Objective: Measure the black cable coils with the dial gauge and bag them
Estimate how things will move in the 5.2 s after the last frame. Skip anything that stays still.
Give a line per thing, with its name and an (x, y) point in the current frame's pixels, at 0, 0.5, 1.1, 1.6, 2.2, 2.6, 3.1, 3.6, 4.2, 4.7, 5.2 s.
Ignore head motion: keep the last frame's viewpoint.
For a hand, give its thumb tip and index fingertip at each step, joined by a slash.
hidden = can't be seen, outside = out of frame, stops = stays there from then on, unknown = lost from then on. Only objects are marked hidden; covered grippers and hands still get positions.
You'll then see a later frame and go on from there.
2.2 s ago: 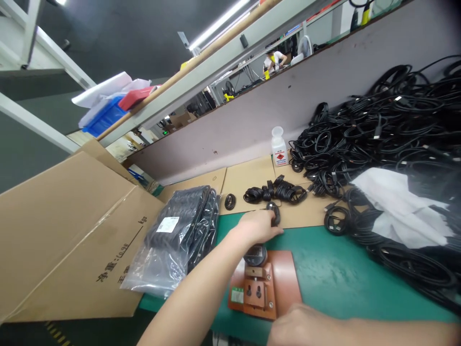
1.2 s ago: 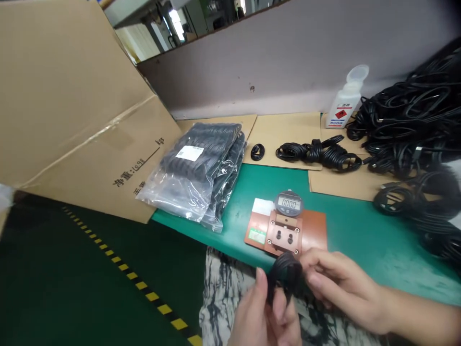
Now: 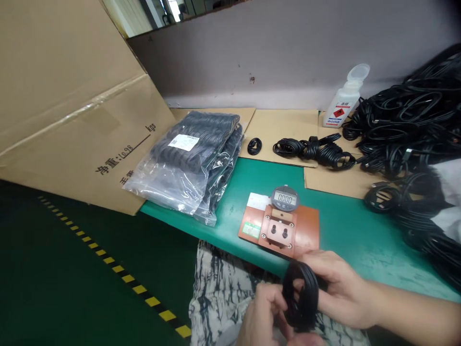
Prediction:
coiled black cable: (300, 294) (298, 323) (295, 306) (310, 329) (283, 286) (280, 279) (276, 276) (276, 274) (276, 266) stops
left hand: outside/(292, 308) outside/(304, 288) (299, 308)/(297, 312) (300, 313)/(286, 331) (281, 283)/(274, 303) (277, 274)/(269, 294) (274, 271)/(260, 284) (274, 269)/(262, 282) (273, 260)/(271, 283) stops
right hand: (296, 287)/(312, 299) (294, 305)/(310, 318) (295, 305)/(296, 310) (301, 299)/(315, 308) (294, 282)/(276, 284) (292, 274)/(281, 279) (290, 269)/(277, 271) (290, 266)/(272, 261) (291, 263)/(273, 258) (291, 262)/(277, 263) (292, 262)/(276, 262)

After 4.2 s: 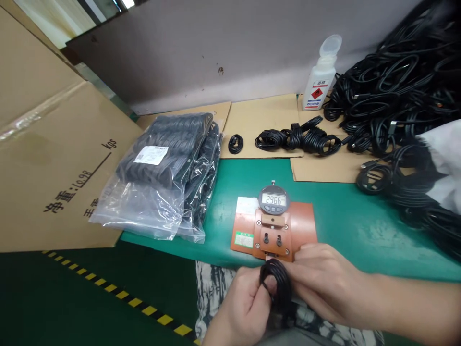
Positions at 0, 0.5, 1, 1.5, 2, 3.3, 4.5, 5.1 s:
coiled black cable: (276, 284) (276, 283) (276, 283) (276, 282) (276, 282) (274, 292) (297, 319) (300, 334)
left hand: (271, 277)/(274, 303) (275, 278)/(279, 304) (272, 276)/(276, 300) (270, 275)/(275, 302) (273, 276)/(278, 304) (271, 282)/(281, 303) (259, 280)/(315, 327) (257, 283)/outside
right hand: (292, 276)/(271, 275) (291, 277)/(276, 280) (293, 277)/(275, 279) (294, 277)/(275, 279) (293, 275)/(279, 283) (298, 284)/(283, 289) (306, 304)/(288, 305) (302, 325)/(285, 301)

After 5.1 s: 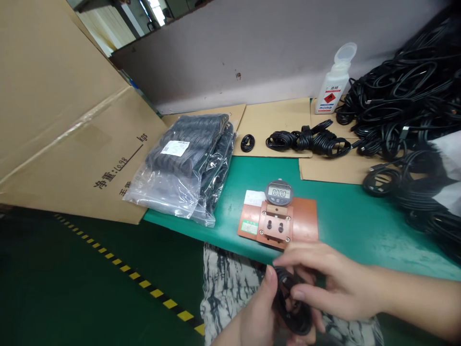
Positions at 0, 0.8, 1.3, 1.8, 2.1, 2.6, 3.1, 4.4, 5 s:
coiled black cable: (292, 301) (285, 286) (294, 305) (298, 298) (295, 311) (289, 283) (280, 265) (280, 261) (279, 260)
left hand: (258, 260)/(317, 330) (278, 275)/(281, 268) (279, 298)/(291, 287) (295, 292)/(292, 303) (291, 296)/(293, 306) (276, 284)/(270, 299) (269, 267)/(264, 280) (268, 263)/(259, 272) (268, 262)/(260, 272)
right hand: (294, 291)/(281, 272) (296, 283)/(305, 297) (294, 288)/(293, 290) (298, 280)/(292, 286) (295, 276)/(288, 271) (299, 275)/(279, 272) (290, 261)/(277, 269) (292, 260)/(272, 261) (293, 259)/(285, 271)

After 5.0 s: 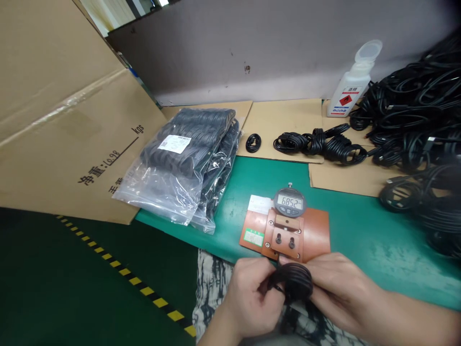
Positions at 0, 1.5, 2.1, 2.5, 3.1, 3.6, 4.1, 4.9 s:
coiled black cable: (290, 281) (290, 286) (290, 280) (290, 279) (290, 279) (290, 279) (291, 286) (298, 308)
left hand: (276, 282)/(267, 294) (277, 292)/(263, 298) (277, 285)/(263, 295) (279, 283)/(263, 296) (278, 284)/(262, 295) (280, 284)/(263, 295) (281, 288)/(261, 300) (290, 321)/(313, 307)
right hand: (306, 281)/(297, 296) (303, 285)/(284, 288) (304, 280)/(299, 299) (305, 280)/(300, 299) (304, 280)/(301, 301) (305, 279)/(299, 298) (307, 286)/(295, 299) (305, 299)/(327, 318)

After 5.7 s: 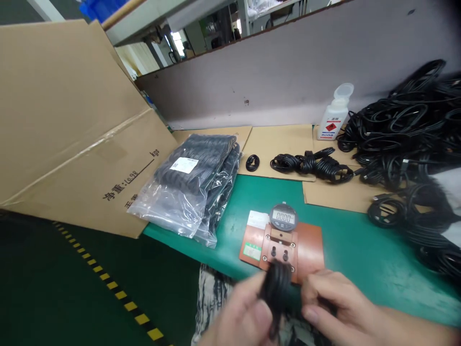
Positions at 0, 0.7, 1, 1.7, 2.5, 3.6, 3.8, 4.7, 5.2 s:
coiled black cable: (276, 291) (252, 155) (253, 156) stops
coiled black cable: (285, 163) (285, 163) (285, 163) (287, 163) (244, 260) (290, 322) (288, 321) (288, 325) (283, 314)
left hand: (265, 296)/(280, 309) (258, 160)/(248, 159) (257, 160)/(248, 158) (283, 173)/(291, 158) (247, 269)/(246, 257) (287, 332)/(297, 329) (286, 329)/(291, 332) (291, 322)/(290, 338) (287, 304)/(288, 325)
right hand: (310, 310)/(322, 324) (298, 308)/(315, 330) (296, 307)/(315, 328) (299, 310)/(323, 326) (301, 309)/(317, 333) (299, 327)/(290, 326) (297, 326)/(291, 324) (302, 343)/(306, 344) (299, 330)/(301, 333)

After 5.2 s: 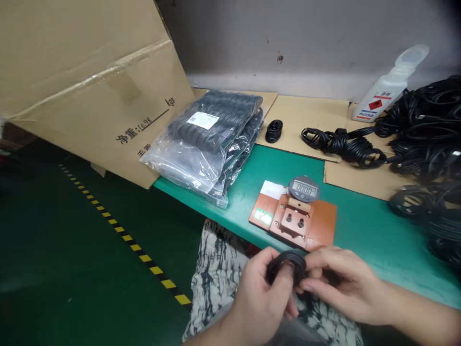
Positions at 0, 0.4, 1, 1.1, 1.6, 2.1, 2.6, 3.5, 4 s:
coiled black cable: (287, 267) (281, 263) (277, 262) (280, 263) (279, 257) (280, 255) (280, 253) (281, 246) (280, 244)
left hand: (297, 259)/(291, 276) (289, 250)/(287, 267) (284, 263)/(285, 270) (287, 258)/(287, 268) (285, 252)/(281, 275) (276, 261)/(268, 264) (280, 256)/(274, 263) (279, 250)/(269, 256) (279, 247)/(273, 258)
right hand: (305, 280)/(305, 282) (309, 283)/(289, 262) (307, 272)/(285, 256) (305, 271)/(285, 258) (303, 264)/(285, 253) (302, 259)/(284, 244) (303, 254)/(286, 237) (304, 250)/(287, 234) (305, 248)/(287, 234)

